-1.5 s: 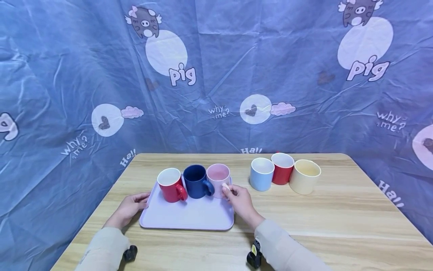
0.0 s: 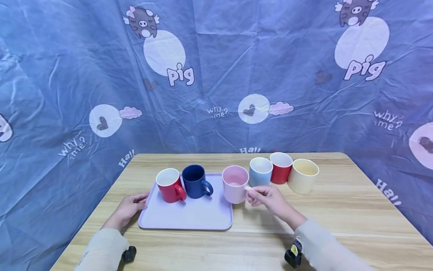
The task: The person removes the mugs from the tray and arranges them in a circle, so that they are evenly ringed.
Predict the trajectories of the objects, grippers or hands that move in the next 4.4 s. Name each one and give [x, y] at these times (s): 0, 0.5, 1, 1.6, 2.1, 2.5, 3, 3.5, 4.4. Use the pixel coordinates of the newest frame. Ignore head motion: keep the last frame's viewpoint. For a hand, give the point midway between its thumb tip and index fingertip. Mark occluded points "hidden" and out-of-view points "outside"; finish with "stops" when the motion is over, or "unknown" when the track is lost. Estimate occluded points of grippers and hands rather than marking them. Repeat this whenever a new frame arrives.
pink mug: [235, 184] [252, 193] [270, 197] [294, 199] [306, 197] [310, 198] stops
right hand: [252, 197] [273, 204] [296, 208] [321, 212] [333, 209] [338, 210] [340, 210] [340, 208] [347, 188]

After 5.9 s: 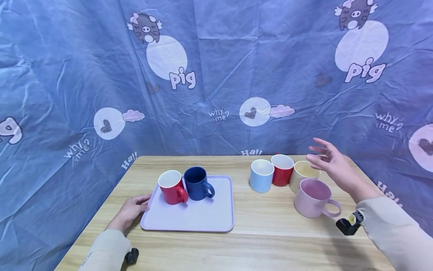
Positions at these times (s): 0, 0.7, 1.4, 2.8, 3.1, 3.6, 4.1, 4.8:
dark blue mug: [196, 184] [196, 184] [196, 184] [195, 183] [195, 183] [195, 184] [196, 186] [207, 185]
right hand: [317, 148] [275, 159] [245, 180] [211, 191] [210, 192] [209, 191] [210, 195] [223, 194]

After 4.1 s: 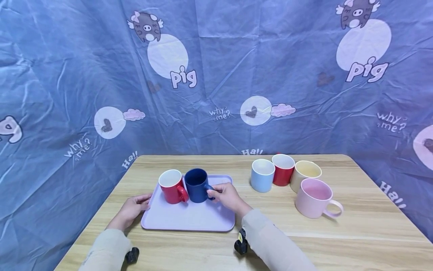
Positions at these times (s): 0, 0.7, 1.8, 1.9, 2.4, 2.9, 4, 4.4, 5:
dark blue mug: [197, 185] [208, 185] [251, 195] [255, 196] [273, 204] [284, 208] [294, 208] stops
right hand: [211, 194] [224, 194] [274, 205] [278, 207] [298, 216] [309, 220] [321, 222] [320, 223] [324, 220]

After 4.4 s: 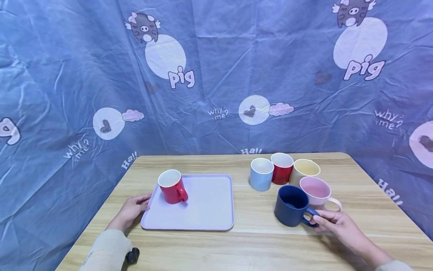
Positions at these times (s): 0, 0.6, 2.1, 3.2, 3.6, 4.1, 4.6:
right hand: [318, 221] [322, 218] [289, 174] [226, 182] [211, 186] [197, 189] [187, 193]

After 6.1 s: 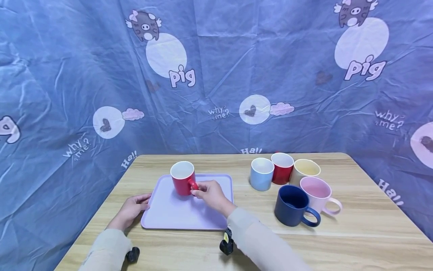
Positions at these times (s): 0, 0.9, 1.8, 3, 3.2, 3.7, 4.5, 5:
red mug with white inside: [183, 178] [217, 176] [241, 185] [262, 192] stops
right hand: [194, 192] [229, 191] [253, 203] [269, 210] [270, 211] [270, 211] [273, 210] [273, 202]

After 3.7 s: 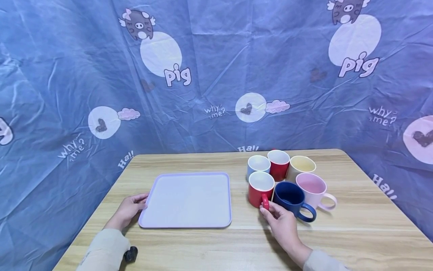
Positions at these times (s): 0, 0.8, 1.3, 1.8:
right hand: [267, 208] [269, 207] [270, 199] [271, 177]

